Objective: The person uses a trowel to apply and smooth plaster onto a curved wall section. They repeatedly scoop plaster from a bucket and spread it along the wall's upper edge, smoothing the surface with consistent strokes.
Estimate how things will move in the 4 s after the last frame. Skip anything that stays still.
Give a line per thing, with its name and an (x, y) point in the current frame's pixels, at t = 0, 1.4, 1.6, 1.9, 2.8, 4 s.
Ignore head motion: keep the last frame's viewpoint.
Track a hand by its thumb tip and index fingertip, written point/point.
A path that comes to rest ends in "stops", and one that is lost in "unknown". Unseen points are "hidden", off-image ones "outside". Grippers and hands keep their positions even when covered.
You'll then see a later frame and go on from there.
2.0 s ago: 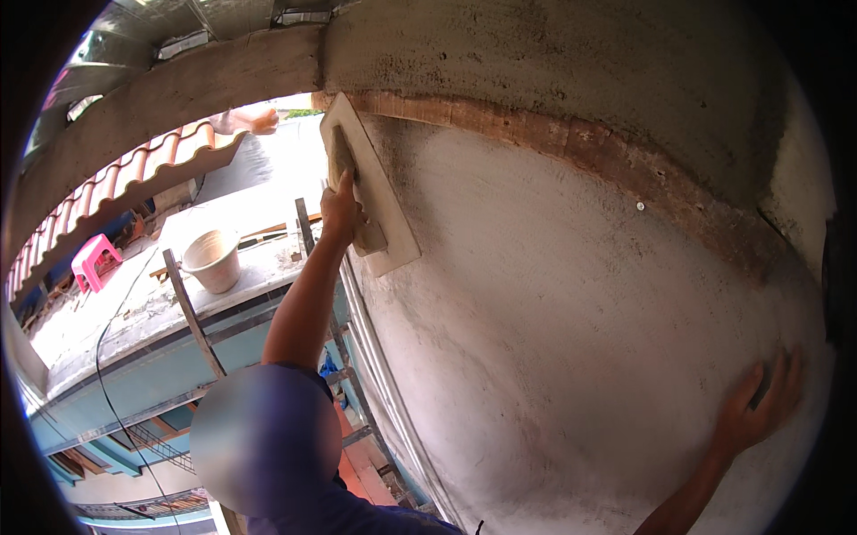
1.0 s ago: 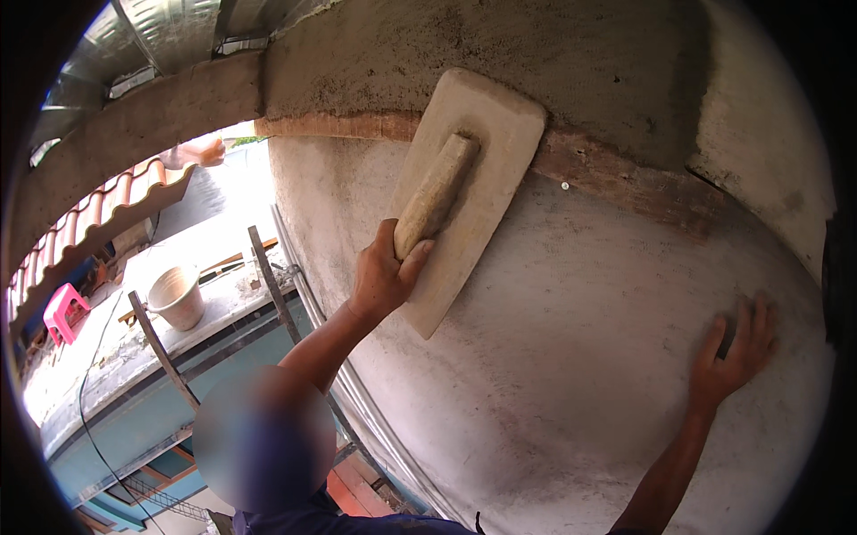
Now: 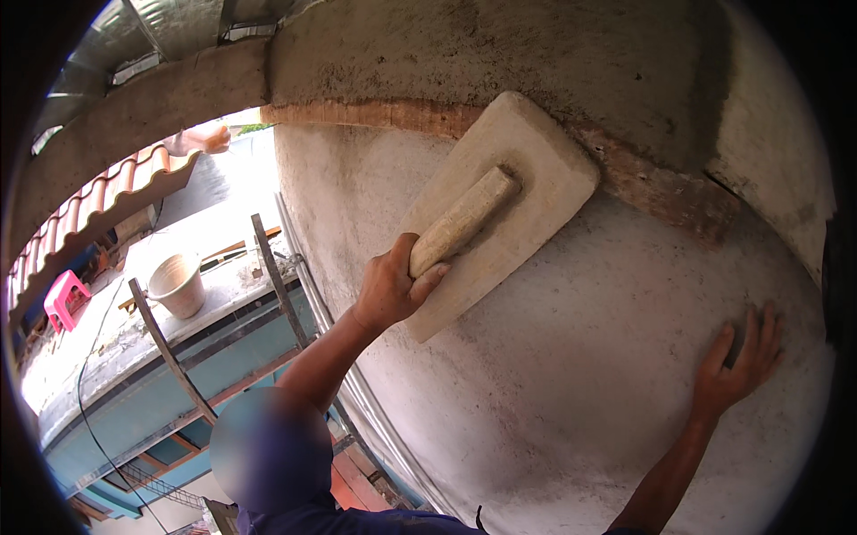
large beige plastering float: (485, 211) (574, 261) (572, 266) (579, 268) (595, 226) (619, 155)
left hand: (442, 267)/(418, 244) (535, 339)/(502, 301) (541, 334)/(508, 299) (543, 336)/(512, 303) (583, 271)/(530, 247) (620, 166)/(552, 151)
right hand: (733, 324)/(752, 304) (723, 323)/(739, 305) stops

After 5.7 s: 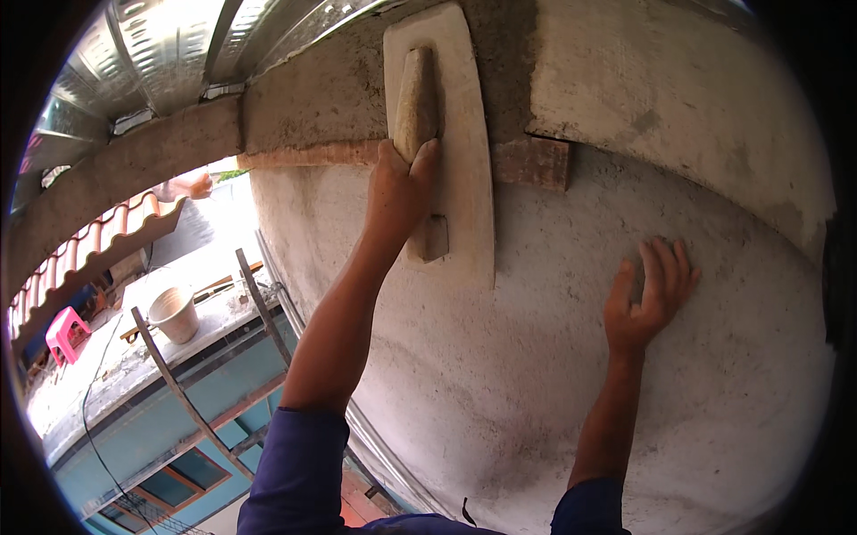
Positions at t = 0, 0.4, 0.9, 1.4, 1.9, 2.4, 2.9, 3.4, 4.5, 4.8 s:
large beige plastering float: (439, 144) (416, 149) (460, 195) (613, 130) (459, 76) (539, 119) (498, 106) (515, 237) (498, 201) (495, 150)
left hand: (429, 146)/(407, 156) (415, 157)/(389, 163) (461, 217)/(462, 211) (456, 352)/(477, 316) (437, 426)/(443, 415) (430, 442)/(431, 433) (461, 427)/(465, 414) (460, 324)/(458, 307) (447, 278)/(445, 283) (447, 241)/(445, 250)
right hand: (627, 263)/(642, 245) (630, 270)/(645, 249) (480, 321)/(487, 249) (666, 181)/(693, 135) (468, 58)/(473, 14) (591, 135)/(601, 90) (513, 123)/(529, 68) (473, 295)/(518, 265) (459, 238)/(507, 203) (455, 174)/(511, 148)

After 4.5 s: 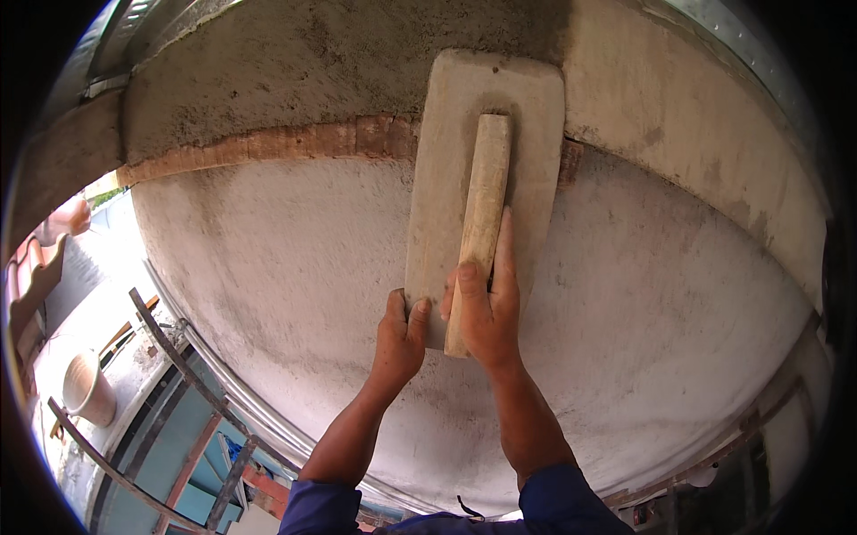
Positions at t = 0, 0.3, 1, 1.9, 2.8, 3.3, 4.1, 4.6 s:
large beige plastering float: (485, 198) (488, 144) (491, 116) (473, 251) (458, 208) (450, 209) (454, 162) (465, 116)
left hand: (425, 288)/(415, 292) (423, 246)/(412, 256) (426, 214)/(414, 229) (418, 339)/(410, 338) (401, 300)/(392, 305) (389, 297)/(382, 304) (392, 245)/(382, 263) (400, 210)/(390, 232)
right hand: (468, 247)/(502, 201) (474, 175)/(509, 143) (473, 141)/(512, 113) (452, 317)/(483, 270) (433, 264)/(471, 216) (423, 258)/(462, 209) (428, 185)/(471, 145) (441, 137)/(482, 109)

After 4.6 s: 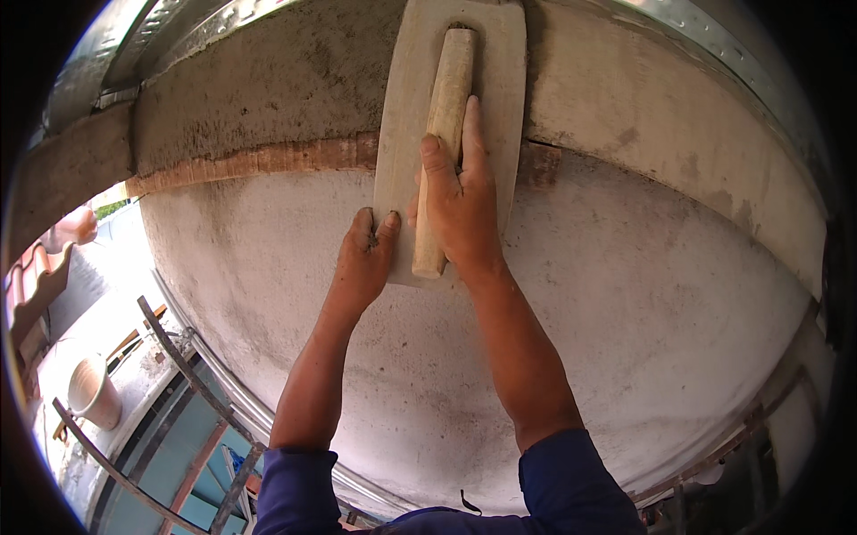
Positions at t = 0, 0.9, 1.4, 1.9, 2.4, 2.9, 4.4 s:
large beige plastering float: (450, 131) (495, 139) (531, 145) (463, 145) (483, 154) (508, 169) (475, 190)
left hand: (395, 219)/(386, 240) (454, 223)/(443, 240) (413, 360)/(407, 356) (374, 474)/(361, 468) (366, 480)/(352, 474) (375, 481)/(359, 474) (364, 485)/(348, 476)
right hand: (427, 150)/(465, 124) (489, 148)/(516, 120) (543, 167)/(566, 145) (463, 170)/(497, 129) (488, 173)/(518, 134) (501, 192)/(533, 154) (477, 234)/(497, 179)

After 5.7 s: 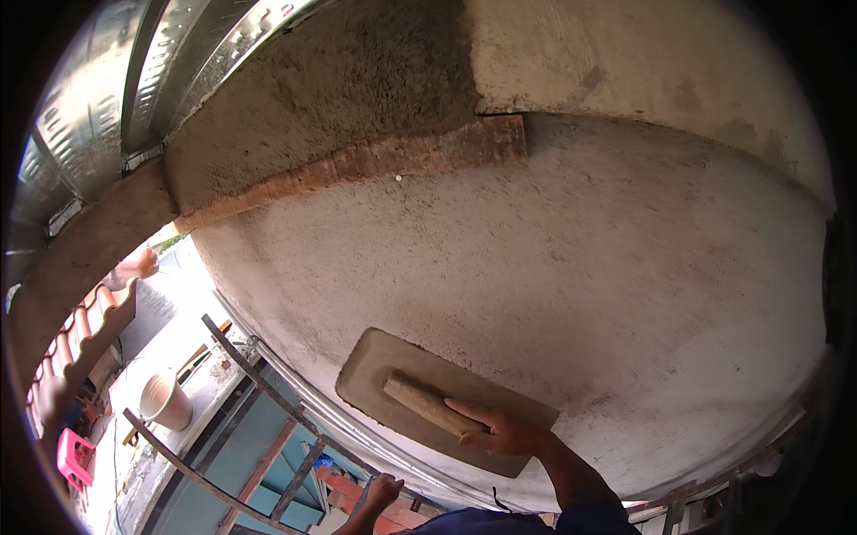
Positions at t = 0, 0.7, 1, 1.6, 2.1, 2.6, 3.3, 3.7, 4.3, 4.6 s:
large beige plastering float: (442, 405) (508, 469) (475, 431) (549, 283) (602, 76) (554, 69) (257, 122) (257, 156) (258, 177) (222, 162)
left hand: (403, 480)/(394, 480) (482, 479)/(482, 493) (453, 486)/(458, 493) (253, 448)/(241, 457) (237, 426)/(220, 427) (246, 429)/(228, 427) (248, 428)/(236, 429) stops
right hand: (462, 442)/(452, 402) (509, 489)/(511, 467) (496, 463)/(488, 423) unknown

